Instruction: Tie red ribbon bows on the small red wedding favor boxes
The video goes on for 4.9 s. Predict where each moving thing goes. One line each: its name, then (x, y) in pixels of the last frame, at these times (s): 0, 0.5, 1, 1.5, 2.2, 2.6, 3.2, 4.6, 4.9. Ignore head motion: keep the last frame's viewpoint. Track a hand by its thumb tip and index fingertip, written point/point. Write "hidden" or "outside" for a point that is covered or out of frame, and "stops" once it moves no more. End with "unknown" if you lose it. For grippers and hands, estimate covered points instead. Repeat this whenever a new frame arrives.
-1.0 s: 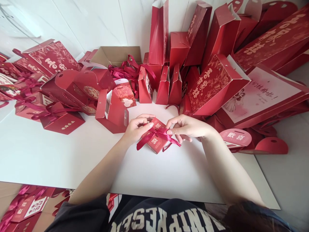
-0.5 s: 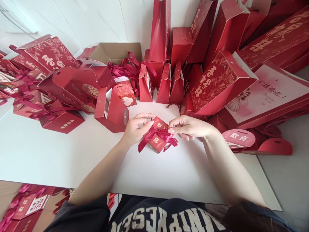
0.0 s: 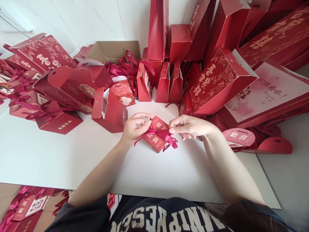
small red favor box with ribbon bow and cord handle: (157, 135) (158, 135) (160, 135) (158, 135) (154, 127) (155, 129) (154, 131) (156, 133) (156, 134)
left hand: (150, 122)/(141, 132) (153, 124)/(142, 133) (160, 135)/(157, 129) (153, 125)/(147, 133) (154, 128)/(145, 128) (155, 128)/(146, 128) (155, 130)/(149, 127) (158, 132)/(152, 129) (157, 134)/(151, 129)
right hand: (169, 132)/(175, 136) (168, 129)/(176, 135) (162, 118)/(164, 127) (160, 119)/(162, 118) (152, 145)/(155, 152) (158, 151)/(161, 157) (169, 133)/(163, 125) (172, 137)/(163, 122) (171, 144)/(161, 129)

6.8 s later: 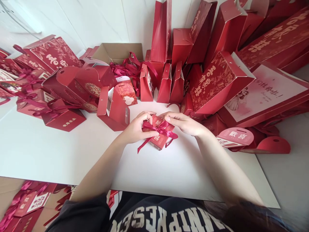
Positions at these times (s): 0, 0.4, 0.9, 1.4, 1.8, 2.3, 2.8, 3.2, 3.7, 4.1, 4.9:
left hand: (158, 133)/(152, 127) (149, 128)/(145, 127) (155, 125)/(147, 121) (156, 126)/(154, 115) (153, 123)/(154, 115) (157, 125)/(155, 115) (157, 125)/(155, 116) (160, 130)/(155, 114) (148, 124)/(140, 121) (151, 139)/(149, 147) (150, 140)/(150, 144)
right hand: (166, 118)/(160, 124) (165, 119)/(164, 125) (168, 115)/(167, 118) (170, 141)/(174, 144) (169, 131)/(174, 136) (165, 150)/(167, 152) (159, 157)/(163, 161) (169, 150)/(187, 156) (177, 128)/(187, 137) (167, 130)/(179, 141) (163, 131)/(174, 144)

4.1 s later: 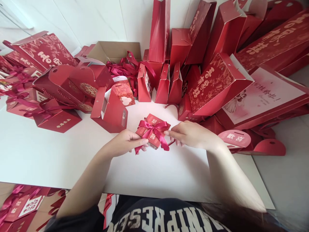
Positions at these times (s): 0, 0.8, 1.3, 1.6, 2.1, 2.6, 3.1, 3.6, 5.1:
small red favor box with ribbon bow and cord handle: (153, 131) (152, 130) (149, 129) (149, 130) (152, 112) (148, 112) (157, 119) (158, 120) (156, 114)
left hand: (148, 141)/(147, 150) (147, 143)/(147, 146) (138, 144)/(134, 136) (153, 149)/(143, 127) (153, 122)/(141, 109) (150, 122)/(136, 108) (155, 130)/(146, 109) unknown
right hand: (165, 133)/(177, 144) (161, 134)/(172, 147) (174, 132)/(178, 138) (171, 132)/(168, 129) (168, 122)/(170, 112) (171, 122)/(169, 110) (168, 125)/(169, 110) (167, 124)/(167, 110) (169, 125)/(164, 114)

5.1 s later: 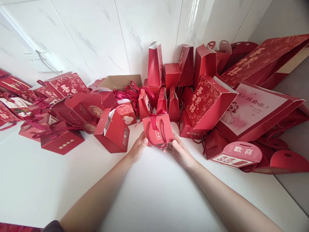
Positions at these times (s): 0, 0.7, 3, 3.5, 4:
small red favor box with ribbon bow and cord handle: (158, 130) (160, 132) outside stops
dark red hexagonal favor box with bow: (62, 140) (62, 140) (62, 140) (53, 144) (2, 152)
right hand: (172, 140)/(166, 130) (174, 142)/(168, 130) (162, 149)/(158, 149) (160, 153)/(157, 153) (159, 153)/(156, 152)

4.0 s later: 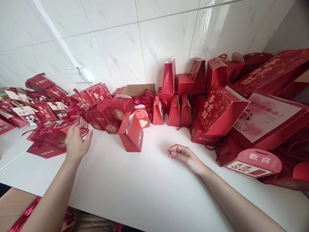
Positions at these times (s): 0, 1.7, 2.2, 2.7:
open-topped red bag-shaped favor box: (131, 133) (160, 130) stops
white gift tag with red characters: hidden hidden (144, 85) (146, 71)
long red satin ribbon: hidden hidden (149, 93) (155, 86)
left hand: (93, 130)/(87, 123) (155, 87)/(153, 86) (141, 81)/(139, 71) (142, 69)/(139, 68)
right hand: (172, 153)/(169, 153) (174, 137)/(175, 135) stops

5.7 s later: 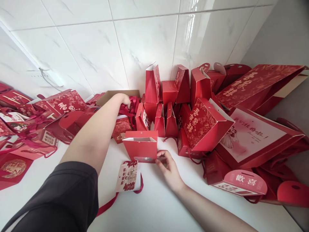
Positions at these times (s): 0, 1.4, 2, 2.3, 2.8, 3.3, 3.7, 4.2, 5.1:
red satin ribbon strip: hidden hidden hidden hidden (131, 72) (158, 152) (158, 158) (157, 161) (156, 166)
left hand: (133, 109)/(130, 109) (131, 111)/(125, 91) (131, 115)/(125, 112) unknown
right hand: (157, 159)/(157, 157) (157, 161)/(157, 159) (157, 161)/(156, 159) (157, 161)/(156, 159) (157, 162)/(157, 160) (168, 161)/(167, 162) (155, 178)/(156, 172) (156, 174)/(158, 171) (158, 174)/(157, 175)

